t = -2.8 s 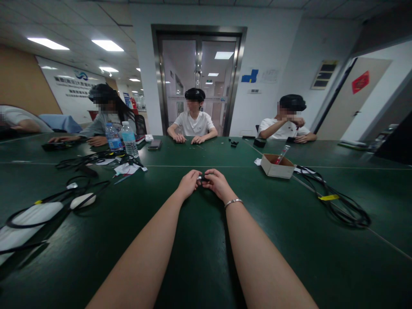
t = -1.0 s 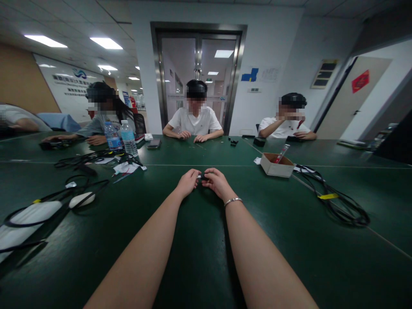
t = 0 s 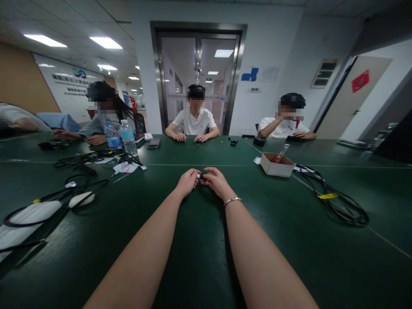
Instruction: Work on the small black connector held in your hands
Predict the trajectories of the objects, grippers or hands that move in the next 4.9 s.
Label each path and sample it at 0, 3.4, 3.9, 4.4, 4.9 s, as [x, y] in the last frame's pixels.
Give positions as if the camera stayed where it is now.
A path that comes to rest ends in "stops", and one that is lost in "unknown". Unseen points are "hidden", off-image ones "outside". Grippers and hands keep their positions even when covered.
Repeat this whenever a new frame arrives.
small black connector: [201, 176] [208, 172] stops

